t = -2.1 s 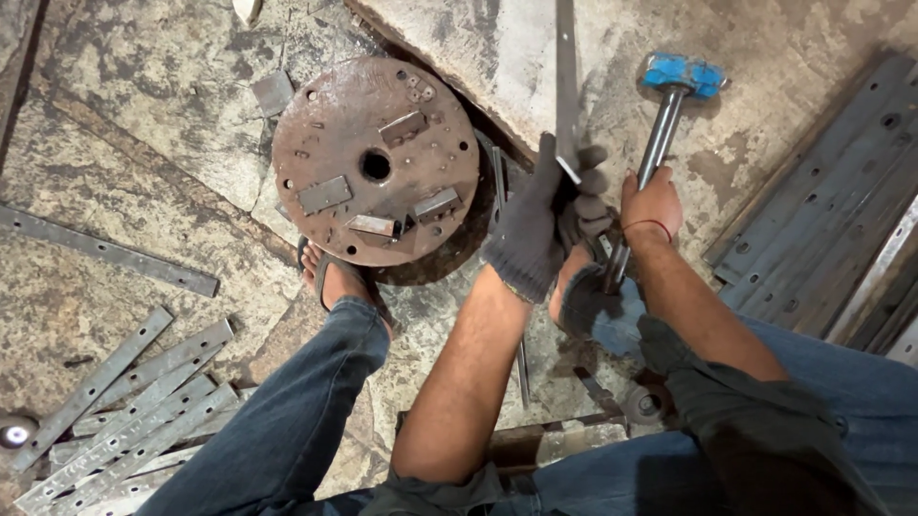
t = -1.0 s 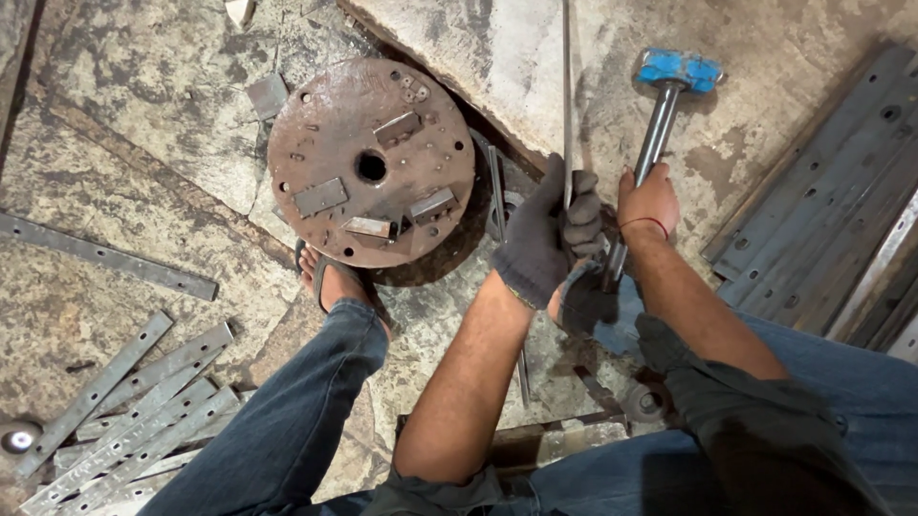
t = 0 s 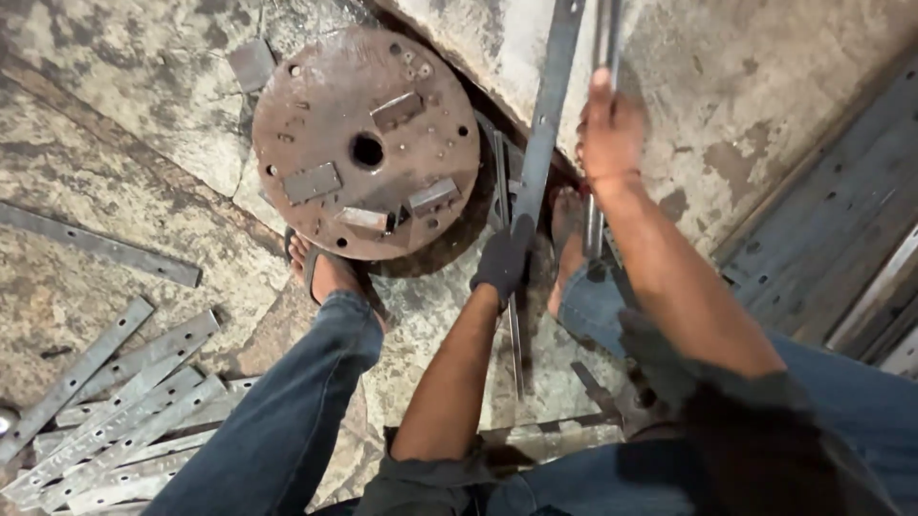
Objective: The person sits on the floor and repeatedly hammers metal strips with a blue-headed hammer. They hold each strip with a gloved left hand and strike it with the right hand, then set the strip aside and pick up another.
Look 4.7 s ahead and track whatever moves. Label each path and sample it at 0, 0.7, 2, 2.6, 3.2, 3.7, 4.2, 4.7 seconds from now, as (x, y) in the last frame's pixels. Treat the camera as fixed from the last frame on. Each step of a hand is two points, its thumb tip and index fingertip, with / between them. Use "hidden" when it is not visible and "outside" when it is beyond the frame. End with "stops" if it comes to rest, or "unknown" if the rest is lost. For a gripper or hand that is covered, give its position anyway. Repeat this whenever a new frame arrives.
blue-headed hammer: (604, 57) (659, 97) (653, 101) (696, 92) stops
flat metal strip with holes: (549, 103) (580, 78) (583, 93) (569, 89) (417, 170) hidden hidden hidden
long narrow steel bar: (509, 265) (509, 265) (509, 265) (509, 265) (509, 265) (509, 265) (509, 265) (629, 238)
left hand: (528, 220)/(528, 232) (550, 177)/(596, 209) (562, 144)/(626, 165) (539, 168)/(584, 192) (559, 206)/(550, 190) (529, 214)/(527, 219) (531, 218)/(514, 229) (575, 256)/(541, 256)
right hand: (602, 75)/(586, 120) (642, 137)/(660, 152) (639, 150)/(646, 162) (562, 120)/(543, 140) (445, 211)/(461, 201) (229, 365)/(218, 315) (832, 158)/(842, 106) (873, 175)/(908, 199)

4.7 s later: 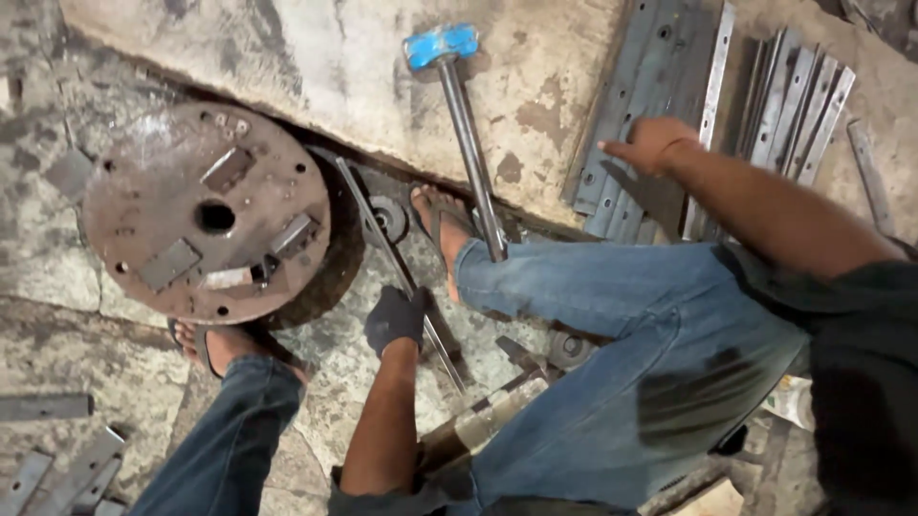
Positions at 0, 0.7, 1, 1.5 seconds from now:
long narrow steel bar: (400, 272) (396, 267) (403, 278) (408, 309)
right hand: (599, 151)/(636, 157) (586, 159)/(628, 150) (592, 159)/(621, 156) (592, 152)/(599, 165)

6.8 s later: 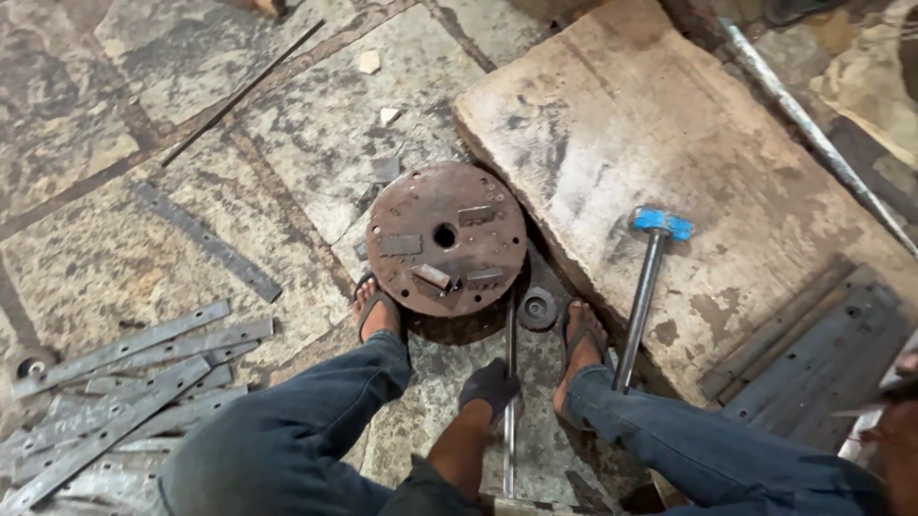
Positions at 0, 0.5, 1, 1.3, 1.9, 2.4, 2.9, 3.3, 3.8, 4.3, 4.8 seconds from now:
flat metal strip with holes: hidden hidden (871, 363) (776, 292) (646, 261) (634, 271) (630, 275) (629, 273) (629, 276) (653, 249) (658, 280)
long narrow steel bar: (511, 390) (519, 367) (560, 263) (591, 252) (600, 259) (601, 274) (598, 280) (598, 274) (596, 274) (582, 248) (579, 250)
left hand: (516, 381)/(506, 377) (527, 362)/(519, 361) (567, 289)/(558, 292) (589, 251)/(610, 262) (594, 245)/(617, 260) (592, 249)/(613, 262) (591, 252)/(611, 265) (591, 256)/(608, 264) (591, 256)/(609, 267) (578, 243)/(604, 244) (577, 245)/(600, 241)

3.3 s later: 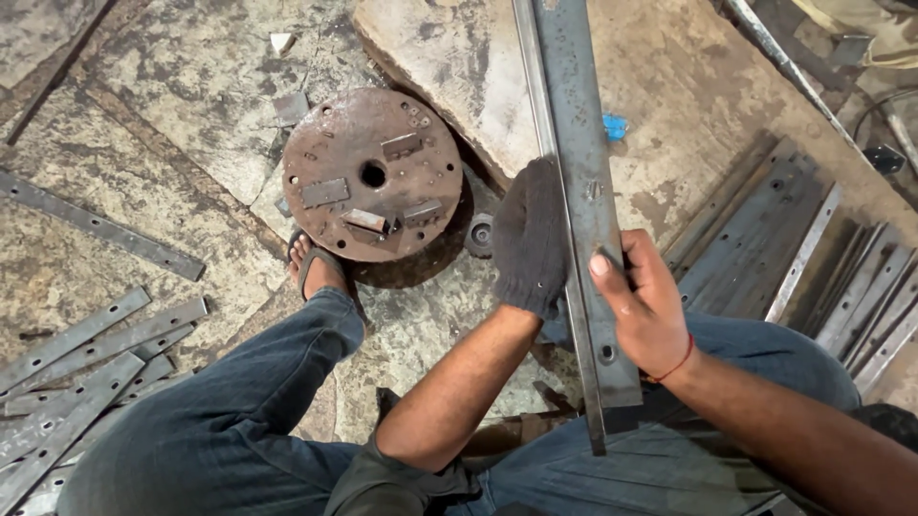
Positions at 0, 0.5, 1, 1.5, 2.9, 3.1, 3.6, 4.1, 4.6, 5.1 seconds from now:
flat metal strip with holes: (588, 186) (588, 190) (611, 155) (618, 189) (605, 203) (597, 203) (588, 214) (589, 212) (589, 217) (583, 210)
long narrow steel bar: (555, 193) (553, 194) (533, 166) (531, 170) (552, 187) (554, 189) (556, 208) (559, 209) (556, 207) (555, 193)
left hand: (545, 174)/(564, 180) (545, 174)/(565, 183) (529, 162)/(557, 158) (528, 164)/(553, 154) (541, 177)/(566, 157) (538, 177)/(562, 166) (541, 180)/(556, 177) (537, 183)/(549, 170) (536, 183)/(549, 173) (535, 178)/(555, 176)
right hand: (599, 262)/(592, 256) (600, 264)/(592, 260) (620, 253)/(612, 230) (623, 248)/(626, 240) (612, 258)/(616, 251) (608, 261)/(611, 253) (599, 265)/(603, 258) (598, 263)/(605, 256) (597, 268)/(604, 259) (593, 261)/(599, 252)

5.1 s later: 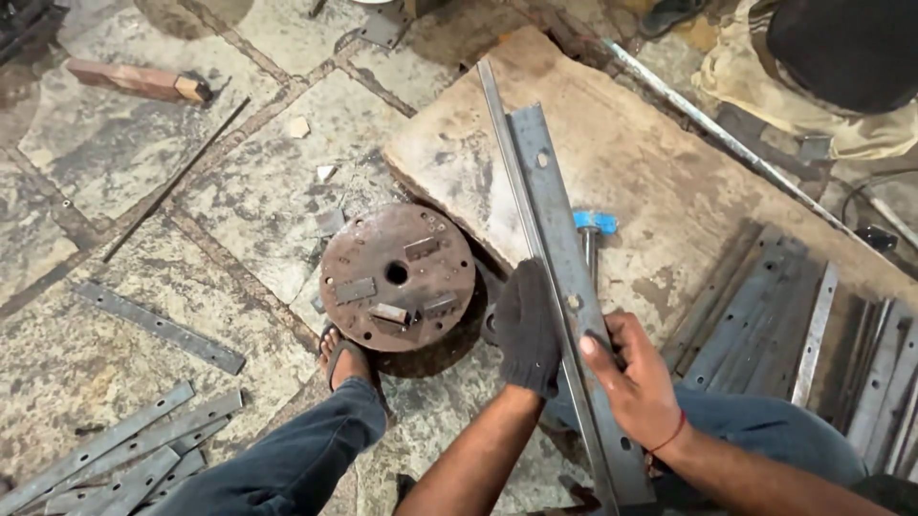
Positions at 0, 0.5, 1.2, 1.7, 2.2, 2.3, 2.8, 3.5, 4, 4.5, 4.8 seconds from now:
flat metal strip with holes: (574, 301) (571, 287) (591, 301) (593, 309) (588, 311) (590, 312) (587, 309) (584, 317) stops
left hand: (530, 275)/(548, 274) (536, 266)/(551, 264) (540, 266)/(553, 249) (552, 272)/(564, 269) (548, 274)/(557, 274) (547, 275)/(559, 276) (545, 276)/(558, 275) (542, 282)/(556, 280) (537, 276)/(550, 277) (540, 286)/(558, 293) (548, 286)/(565, 289)

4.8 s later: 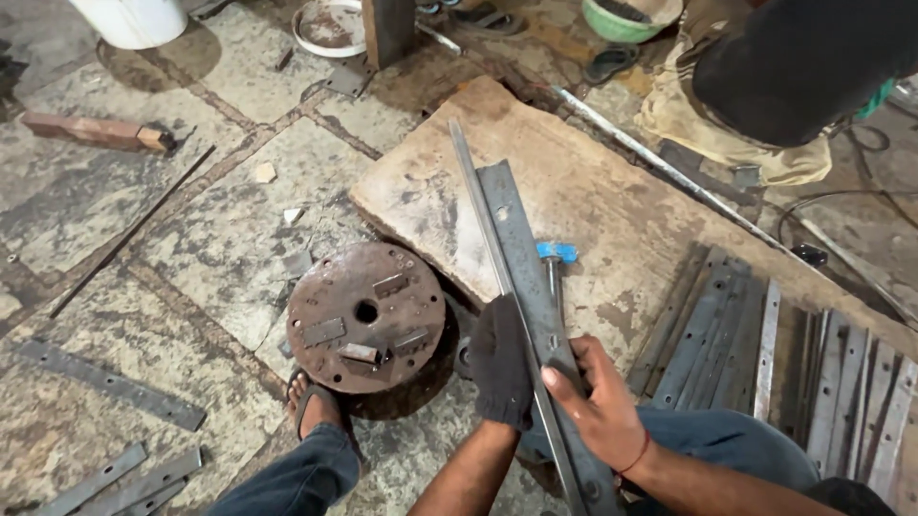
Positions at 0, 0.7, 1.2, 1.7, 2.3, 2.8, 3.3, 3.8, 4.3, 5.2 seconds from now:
flat metal strip with holes: (548, 337) (552, 330) (550, 338) (555, 339) (555, 344) (574, 340) (563, 345) (563, 348) (556, 348) (561, 340)
long narrow steel bar: (516, 318) (520, 320) (521, 332) (523, 326) (524, 330) (519, 327) (527, 325) (533, 334) (534, 347) (534, 334)
left hand: (507, 310)/(524, 312) (507, 304)/(520, 299) (506, 310)/(518, 306) (510, 305)/(523, 303) (510, 305)/(524, 303) (508, 304)/(525, 293) (513, 303)/(530, 304) (520, 308)/(535, 314) (514, 311)/(524, 304) (525, 312)/(531, 304)
right hand: (551, 370)/(556, 358) (557, 367)/(563, 358) (556, 370)/(561, 360) (561, 365)/(564, 356) (559, 371)/(566, 358) (569, 375)/(566, 356) (572, 353)/(577, 375) (570, 353)/(574, 382) (556, 358)/(555, 373) (561, 357)/(565, 354)

